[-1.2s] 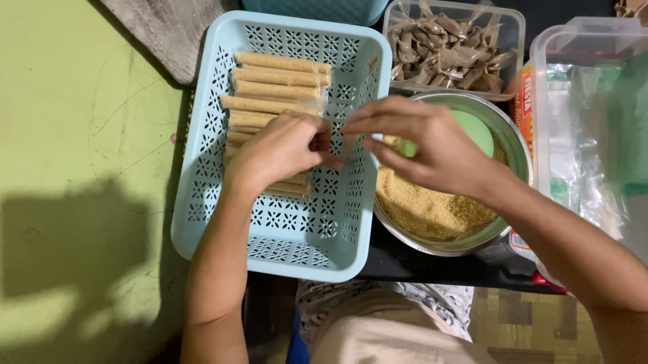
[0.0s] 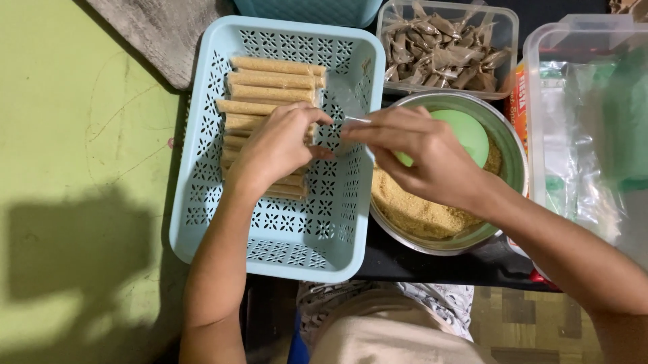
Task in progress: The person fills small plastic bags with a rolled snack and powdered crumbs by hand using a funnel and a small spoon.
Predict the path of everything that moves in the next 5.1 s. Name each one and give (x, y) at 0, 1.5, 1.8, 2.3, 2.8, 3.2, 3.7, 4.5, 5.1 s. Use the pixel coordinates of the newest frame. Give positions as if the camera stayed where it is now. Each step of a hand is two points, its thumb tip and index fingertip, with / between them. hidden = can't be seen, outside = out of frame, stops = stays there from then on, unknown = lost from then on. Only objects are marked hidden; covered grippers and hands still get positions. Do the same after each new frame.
crumb-filled clear plastic snack bag: (345, 140) (361, 94) (361, 94) (352, 95) (349, 93) (341, 92) (330, 92) (312, 84) (272, 129)
left hand: (298, 156)/(334, 123) (357, 115)/(355, 90) (359, 111)/(355, 85) (355, 104)/(348, 80) (347, 99)/(339, 73) (336, 89)/(325, 64) (328, 79)/(316, 65) (305, 65)/(269, 51) (208, 28)/(134, 13)
right hand: (376, 145)/(347, 135) (411, 86)/(393, 45) (390, 96)/(372, 68) (376, 108)/(358, 72) (376, 109)/(356, 89) (370, 119)/(353, 114) (362, 130)/(350, 117) (336, 124)/(330, 100) (292, 141)/(295, 135)

